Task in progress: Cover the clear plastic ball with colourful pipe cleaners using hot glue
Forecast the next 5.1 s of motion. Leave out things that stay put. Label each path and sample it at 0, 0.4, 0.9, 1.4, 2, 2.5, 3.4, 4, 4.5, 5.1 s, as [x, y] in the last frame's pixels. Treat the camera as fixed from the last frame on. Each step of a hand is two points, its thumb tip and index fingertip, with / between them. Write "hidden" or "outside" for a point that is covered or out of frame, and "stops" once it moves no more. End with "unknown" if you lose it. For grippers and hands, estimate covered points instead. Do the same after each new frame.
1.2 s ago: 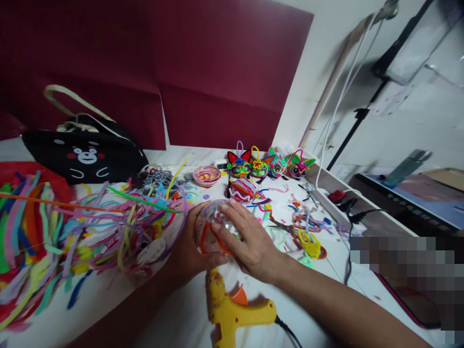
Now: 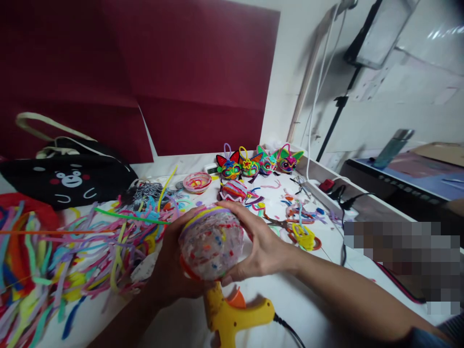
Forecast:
clear plastic ball with pipe cleaner stripes: [211, 244] [209, 242] [203, 240] [204, 240] [207, 246] [209, 250] [210, 254] [212, 253] [214, 255] [210, 243]
left hand: [217, 275]/[190, 216] [215, 275]/[193, 215] [193, 279]/[175, 211] [205, 279]/[179, 219] [190, 229]/[197, 210] [194, 231]/[197, 219] [198, 235]/[202, 223] [195, 238]/[201, 222] [194, 239]/[203, 223] [218, 274]/[203, 211]
right hand: [217, 294]/[215, 205] [214, 282]/[216, 201] [214, 282]/[223, 203] [212, 292]/[222, 204] [214, 283]/[220, 215] [209, 287]/[218, 218] [209, 292]/[216, 223] [213, 292]/[216, 222] [215, 291]/[217, 224] [212, 279]/[215, 214]

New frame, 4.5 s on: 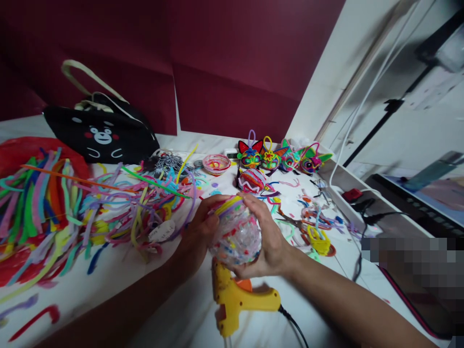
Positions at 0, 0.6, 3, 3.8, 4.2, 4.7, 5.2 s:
clear plastic ball with pipe cleaner stripes: [235, 233] [233, 220] hidden [207, 201] stops
yellow hot glue gun: [236, 298] [236, 298] [236, 298] [236, 298] [234, 294] [240, 270] [251, 278]
left hand: [220, 213]/[226, 201] [240, 252]/[227, 189] unknown
right hand: [226, 267]/[246, 204] [227, 256]/[250, 193] unknown

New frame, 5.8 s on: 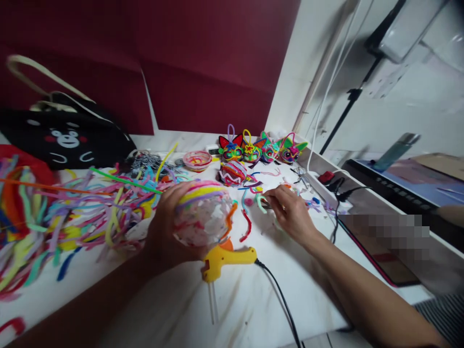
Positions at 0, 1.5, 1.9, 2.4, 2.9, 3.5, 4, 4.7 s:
clear plastic ball with pipe cleaner stripes: [202, 214] [215, 232] [223, 243] [227, 237] [222, 234] stops
pale green bent pipe cleaner: [261, 204] [262, 242] stops
left hand: [210, 234]/[187, 183] [219, 252]/[202, 200] [232, 272]/[209, 207] [223, 259]/[222, 211] [225, 253]/[222, 211] [224, 256]/[206, 205] [227, 258]/[208, 205] [225, 260]/[202, 199]
right hand: [267, 197]/[261, 199] [243, 252]/[243, 203] [232, 288]/[247, 201] [231, 273]/[247, 202] [232, 266]/[243, 203] [251, 233]/[245, 218] [251, 239]/[246, 225] [243, 272]/[250, 214]

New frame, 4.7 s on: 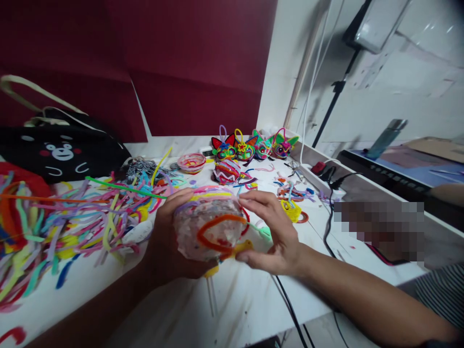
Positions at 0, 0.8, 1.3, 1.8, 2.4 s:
left hand: [221, 253]/[192, 193] [207, 258]/[203, 196] [213, 255]/[211, 198] unknown
right hand: [235, 259]/[237, 202] [228, 266]/[238, 197] [228, 267]/[242, 199] [230, 266]/[239, 201] [227, 263]/[237, 195]

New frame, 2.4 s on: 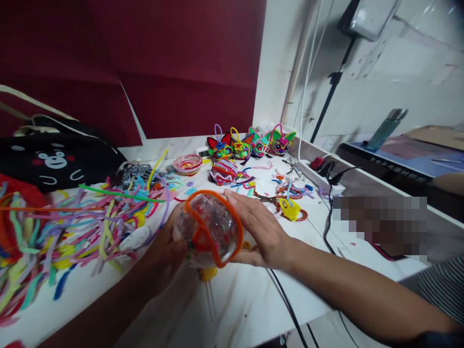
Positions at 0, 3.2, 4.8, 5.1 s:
clear plastic ball with pipe cleaner stripes: [207, 230] hidden [184, 201] [183, 203]
yellow hot glue gun: [209, 273] [209, 273] [209, 273] [211, 253]

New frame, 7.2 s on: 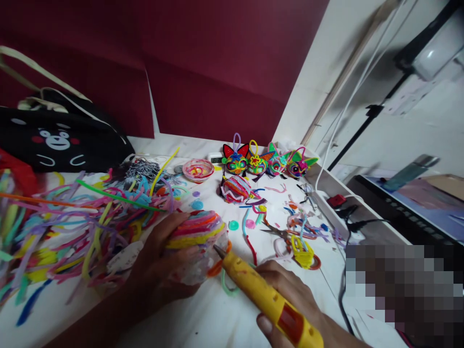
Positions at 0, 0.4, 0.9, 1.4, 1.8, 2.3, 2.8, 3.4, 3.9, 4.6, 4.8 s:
left hand: [201, 268]/[195, 252] [200, 272]/[201, 260] [200, 276]/[201, 260] [196, 272]/[198, 261] [196, 271]/[197, 258] [194, 270]/[194, 258] [195, 270]/[196, 259] [190, 267]/[193, 256] [189, 269]/[195, 257] stops
right hand: [254, 319]/[248, 290] [253, 318]/[249, 292] [264, 318]/[251, 296] [263, 316]/[254, 302] [266, 318]/[256, 301] [266, 319]/[257, 300] [262, 312]/[255, 302] [267, 310]/[253, 293] [259, 308]/[257, 298] [262, 308]/[262, 307] [263, 312]/[260, 304]

